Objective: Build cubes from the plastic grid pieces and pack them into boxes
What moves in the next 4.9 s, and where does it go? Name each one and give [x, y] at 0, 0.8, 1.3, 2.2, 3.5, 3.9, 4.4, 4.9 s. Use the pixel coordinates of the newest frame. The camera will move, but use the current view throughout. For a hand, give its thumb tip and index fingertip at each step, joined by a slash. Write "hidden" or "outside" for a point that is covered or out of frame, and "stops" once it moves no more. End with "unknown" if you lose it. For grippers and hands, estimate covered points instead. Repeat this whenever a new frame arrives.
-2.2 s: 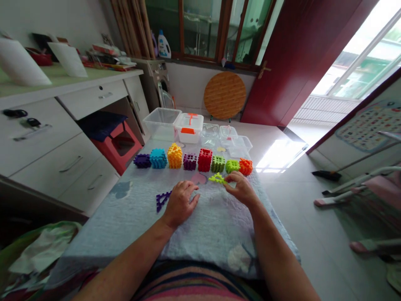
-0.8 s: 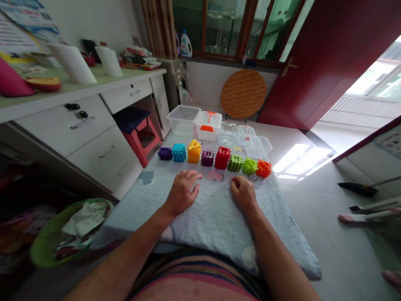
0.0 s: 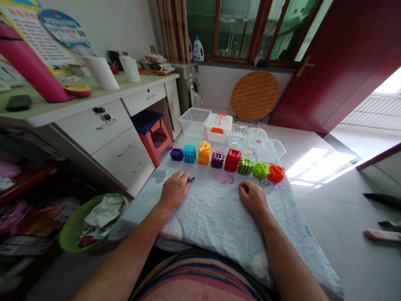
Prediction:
dark purple triangular grid piece: [190, 180] [186, 175] [175, 148] hidden hidden hidden hidden hidden
small clear square box: [271, 150] [271, 150] [271, 150] [271, 150] [271, 150] [271, 150] [269, 150] [284, 143]
left hand: [189, 185]/[190, 183] [181, 181]/[179, 180] [171, 153]/[170, 152] [185, 180]/[183, 180] [189, 177]/[190, 180] stops
right hand: [242, 188]/[239, 189] [241, 188]/[239, 189] [241, 188]/[239, 190] [241, 188]/[239, 189] [243, 185]/[240, 188] [268, 162]/[264, 163] [273, 154]/[268, 153] [284, 152]/[277, 154]

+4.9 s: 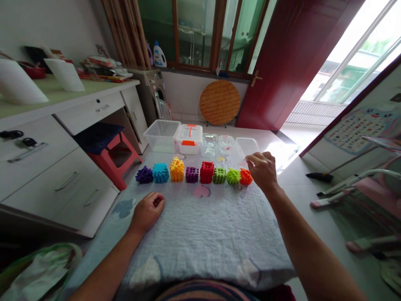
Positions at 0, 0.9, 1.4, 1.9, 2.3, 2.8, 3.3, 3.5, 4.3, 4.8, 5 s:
small clear square box: [248, 150] [216, 195] stops
stack of orange grid pieces: [246, 175] [246, 175] [247, 175] [244, 173] [245, 174] [240, 172] [213, 191] [210, 197] [213, 200] stops
right hand: [249, 160]/[244, 162] [217, 209]/[214, 212] [247, 185]/[247, 176] [245, 182]/[242, 165] [245, 183]/[245, 175] [239, 181]/[237, 172] [214, 203]/[215, 196] [212, 202]/[213, 203] [222, 187]/[220, 186] [244, 186]/[242, 174] [245, 186]/[243, 177]

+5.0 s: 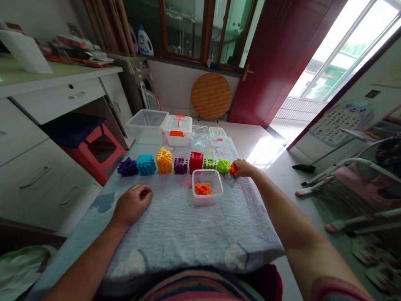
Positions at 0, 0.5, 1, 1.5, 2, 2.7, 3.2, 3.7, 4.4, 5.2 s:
small clear square box: [207, 186] [207, 186] [207, 186] [207, 186] [207, 186] [207, 186] [236, 172] [241, 149] [234, 151] [233, 151]
stack of orange grid pieces: [203, 189] [203, 189] [203, 189] [203, 189] [203, 189] [202, 193] [231, 179] [237, 154] [231, 157] [229, 156]
stack of orange grid pieces: [234, 169] [225, 167] [202, 183] [201, 185] [202, 187] [203, 189] [233, 174] [239, 148] [232, 151] [230, 151]
left hand: [152, 192]/[150, 194] [151, 193]/[150, 195] [151, 193]/[151, 195] [150, 193]/[151, 195] [150, 193]/[150, 195] [151, 193]/[150, 195] [151, 193]/[151, 195] [175, 194]/[175, 193] [181, 187]/[183, 187] [176, 181]/[176, 182]
right hand: [234, 176]/[233, 168] [227, 176]/[222, 166] [207, 192]/[201, 183] [204, 191]/[199, 183] [206, 188]/[199, 182] [218, 200]/[215, 198] [253, 182]/[249, 184] [251, 154]/[249, 156] [243, 156]/[239, 156] [230, 142]/[226, 139]

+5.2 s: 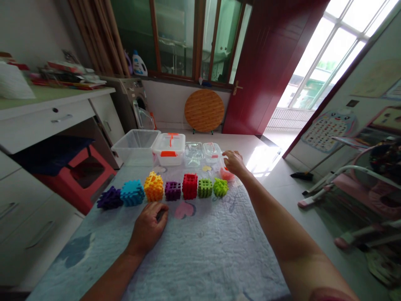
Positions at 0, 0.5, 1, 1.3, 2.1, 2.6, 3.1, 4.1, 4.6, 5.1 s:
clear box with pink latches: [212, 151] [210, 151] [210, 152] [214, 142] [181, 222] [184, 224] [183, 224] [184, 221] [185, 225] [189, 225]
clear plastic lid: [212, 148] [210, 147] [210, 148] [214, 138] [180, 219] [182, 222] [181, 223] [181, 223] [177, 221] [219, 215]
left hand: [167, 212]/[168, 212] [167, 212]/[168, 213] [168, 213]/[169, 214] [167, 214]/[170, 213] [167, 214]/[165, 208] [165, 217]/[165, 214] [161, 218]/[166, 212] [158, 219]/[166, 211] [168, 258]/[168, 203] [173, 252]/[172, 204]
right hand: [226, 159]/[222, 156] [212, 154]/[210, 150] [212, 151]/[211, 144] [219, 148]/[218, 138] [204, 233]/[190, 221] [200, 212]/[201, 209] [202, 211]/[201, 207] [206, 209]/[202, 208] [194, 211]/[191, 212] [238, 206]/[232, 204]

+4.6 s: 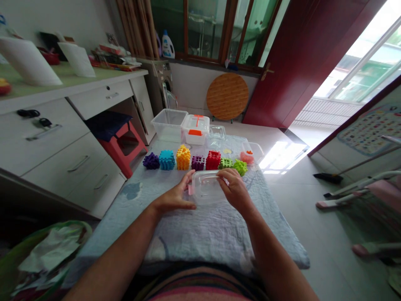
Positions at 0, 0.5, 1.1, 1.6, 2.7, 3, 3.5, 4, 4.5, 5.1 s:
clear box with pink latches: [208, 190] [210, 191] [208, 189] [202, 198] stops
clear plastic lid: [208, 179] [243, 180] [249, 200] stops
stack of lime green grid pieces: [241, 166] [241, 166] [241, 166] [241, 166] [239, 166] [239, 166] [236, 170] [197, 201] [203, 206] [203, 206]
left hand: [196, 207]/[195, 170] [199, 205]/[199, 172] [190, 191]/[191, 177] [192, 179]/[192, 171] [185, 173]/[186, 172] [183, 175]/[183, 174] [185, 177]/[185, 176] stops
right hand: [218, 178]/[215, 179] [258, 180]/[252, 179] [243, 195]/[232, 184] [226, 204]/[220, 200] [240, 174]/[236, 158] [241, 173]/[236, 158] [237, 179]/[230, 167] [204, 208]/[199, 198] [204, 199]/[201, 201] [239, 166]/[234, 160]

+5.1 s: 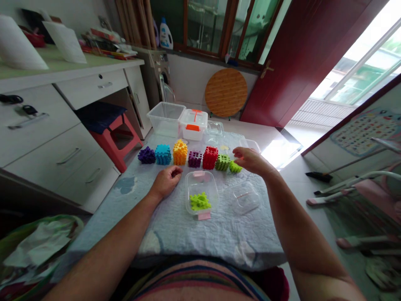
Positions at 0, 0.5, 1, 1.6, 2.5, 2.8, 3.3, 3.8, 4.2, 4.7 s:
clear plastic lid: [246, 199] [246, 199] [246, 199] hidden hidden hidden hidden [245, 199] [241, 194] [225, 179]
stack of lime green grid pieces: [236, 168] [233, 167] [238, 169] [198, 183] [195, 187] [196, 187] [196, 185] [198, 185] [197, 186] [196, 189]
left hand: [183, 175]/[183, 173] [183, 175]/[183, 173] [183, 175]/[183, 173] [182, 175]/[184, 173] [183, 176]/[184, 174] [184, 177]/[186, 176] [185, 180]/[188, 175] [187, 185]/[193, 177] [187, 172]/[187, 178] [185, 180]/[182, 181]
right hand: [236, 162]/[231, 157] [236, 172]/[231, 160] [242, 177]/[237, 170] [202, 192]/[195, 181] [198, 186]/[195, 184] [199, 185]/[197, 185] [202, 184]/[199, 183] [244, 194]/[239, 191] [248, 192]/[243, 194] [238, 186]/[231, 187]

